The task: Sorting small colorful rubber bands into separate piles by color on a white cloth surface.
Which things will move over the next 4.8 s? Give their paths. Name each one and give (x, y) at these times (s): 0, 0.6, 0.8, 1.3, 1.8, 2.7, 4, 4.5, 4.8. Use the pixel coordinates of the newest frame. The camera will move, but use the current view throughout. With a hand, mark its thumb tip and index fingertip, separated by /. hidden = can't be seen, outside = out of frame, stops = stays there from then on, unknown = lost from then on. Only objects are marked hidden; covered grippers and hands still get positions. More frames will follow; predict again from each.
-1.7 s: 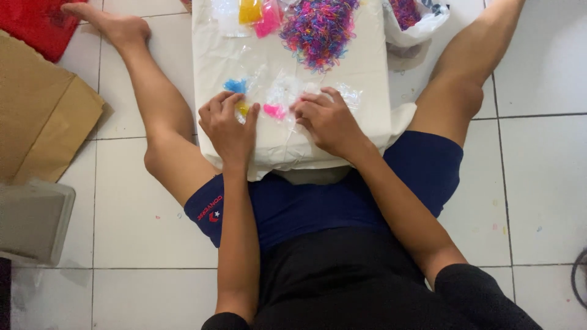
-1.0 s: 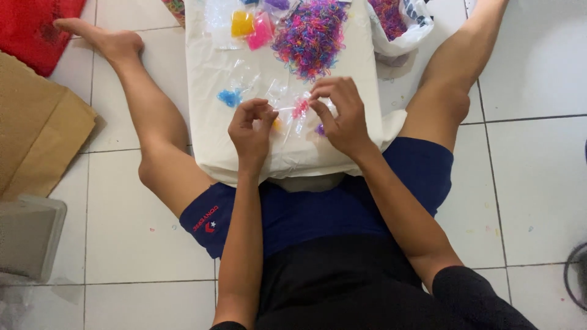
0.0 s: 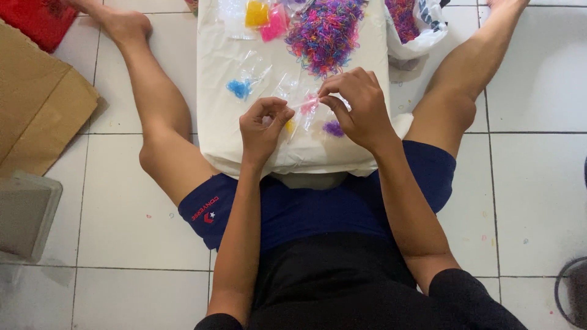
small clear bag of yellow rubber bands: (290, 122) (289, 123) (288, 122) (283, 116) (279, 118) (270, 114) (246, 104) (252, 103) (252, 103)
left hand: (292, 108)/(286, 101) (298, 114)/(288, 105) (298, 115)/(287, 103) (301, 122)/(289, 103) (300, 120)/(292, 107) (289, 111)/(282, 104) (259, 96)/(240, 75) (255, 96)/(244, 76) (291, 107)/(281, 94)
right hand: (320, 93)/(318, 95) (304, 95)/(300, 91) (309, 88)/(298, 84) (300, 99)/(300, 100) (295, 118)/(297, 120) (348, 81)/(347, 78) (352, 76)/(352, 71) (345, 70)/(348, 71) (348, 71)/(349, 72)

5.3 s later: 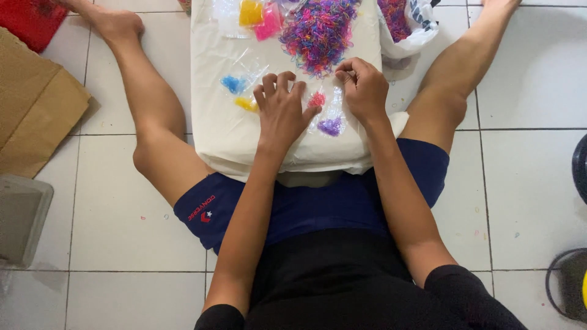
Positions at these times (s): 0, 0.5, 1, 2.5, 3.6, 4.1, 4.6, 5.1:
small clear bag of red rubber bands: (316, 99) (312, 95) (313, 104) (299, 112) (305, 121) stops
left hand: (317, 106)/(301, 90) (311, 105)/(299, 90) (312, 114)/(304, 97) (312, 113)/(304, 96) (318, 116)/(309, 99) (324, 125)/(312, 118) stops
right hand: (340, 75)/(339, 73) (339, 72)/(338, 70) (328, 80)/(331, 75) (356, 63)/(351, 47) (345, 74)/(345, 72) (348, 73)/(348, 73) (339, 73)/(342, 73) (341, 74)/(341, 72)

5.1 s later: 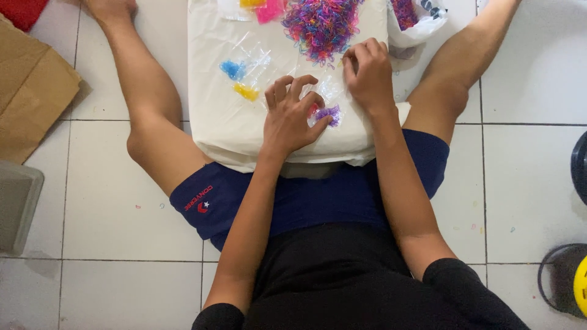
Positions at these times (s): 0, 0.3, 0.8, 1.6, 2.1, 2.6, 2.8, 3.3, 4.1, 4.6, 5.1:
small clear bag of purple rubber bands: (327, 114) (329, 114) (329, 115) (328, 112) (321, 113) (320, 114) (319, 114) (315, 113) (331, 117) stops
left hand: (329, 117)/(317, 110) (329, 117)/(317, 110) (328, 117)/(317, 110) (325, 115)/(316, 110) (327, 106)/(319, 101) (316, 102)/(315, 99) (316, 102)/(314, 97) (322, 108)/(316, 96) (299, 94)/(286, 73) (251, 92)/(219, 72) (256, 81)/(244, 70)
right hand: (348, 59)/(348, 57) (352, 57)/(350, 55) (340, 59)/(339, 58) (343, 63)/(343, 63) (336, 86)/(337, 87) (335, 79)/(337, 79) (329, 87)/(331, 88) (321, 99)/(322, 100) (348, 77)/(351, 71) (338, 66)/(339, 61) (343, 59)/(347, 60)

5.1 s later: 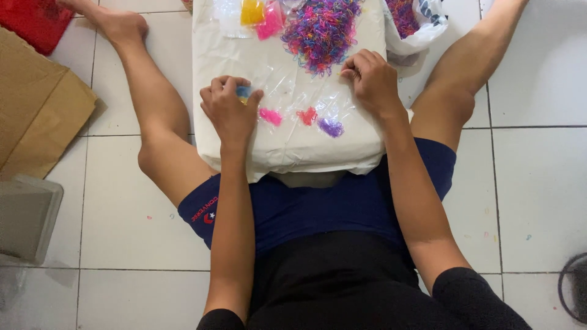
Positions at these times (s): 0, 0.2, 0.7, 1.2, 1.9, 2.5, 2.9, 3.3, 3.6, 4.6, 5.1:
small clear bag of yellow rubber bands: (245, 101) (240, 98) (295, 118) (292, 123) (288, 117) (299, 125) (301, 123) (300, 129) (298, 128) (291, 120) (285, 107)
left hand: (259, 96)/(248, 86) (247, 84)/(238, 80) (303, 110)/(292, 92) (304, 116)/(294, 97) (304, 110)/(296, 100) (298, 113)/(291, 106) (297, 111)/(293, 104) (294, 116)/(291, 109) (292, 116)/(289, 109) (288, 102)/(279, 96) (283, 94)/(275, 87)
right hand: (343, 71)/(347, 72) (344, 70)/(347, 71) (333, 86)/(337, 87) (310, 97)/(315, 95) (308, 105)/(314, 102) (503, 58)/(500, 73) (414, 109)/(430, 93) (415, 119)/(452, 99) (418, 116)/(452, 99) unknown

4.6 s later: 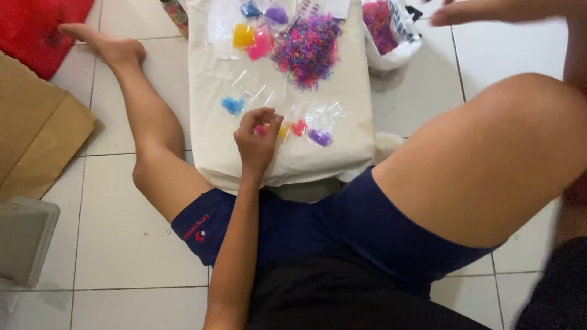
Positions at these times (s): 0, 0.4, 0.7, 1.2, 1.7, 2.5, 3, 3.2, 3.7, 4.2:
small clear bag of yellow rubber bands: (283, 129) (278, 118) (275, 116) stops
left hand: (280, 113)/(271, 108) (274, 106)/(266, 99) (270, 105)/(261, 96) (270, 110)/(261, 100) (268, 110)/(242, 85) (272, 109)/(252, 89) (269, 111)/(254, 91) (262, 111)/(234, 90) (252, 110)/(220, 94) (254, 110)/(225, 93)

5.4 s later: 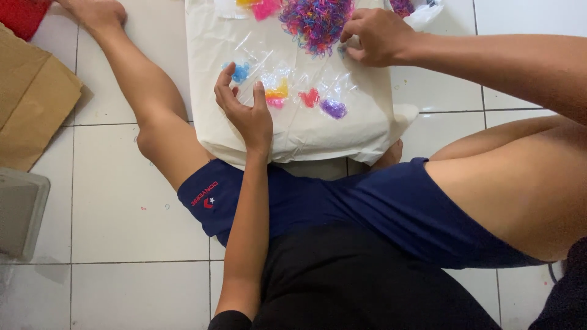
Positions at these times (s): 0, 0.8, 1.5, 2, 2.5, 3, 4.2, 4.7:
left hand: (259, 86)/(233, 66) (260, 86)/(234, 67) (260, 87)/(234, 67) (260, 87)/(235, 67) (261, 86)/(236, 67) (262, 87)/(236, 67) (246, 67)/(218, 44) (261, 65)/(249, 55)
right hand: (352, 47)/(348, 43) (354, 42)/(349, 41) (355, 43)/(353, 39) (356, 45)/(356, 45) (369, 44)/(365, 42) (349, 40)/(350, 43) (345, 48)/(353, 49) unknown

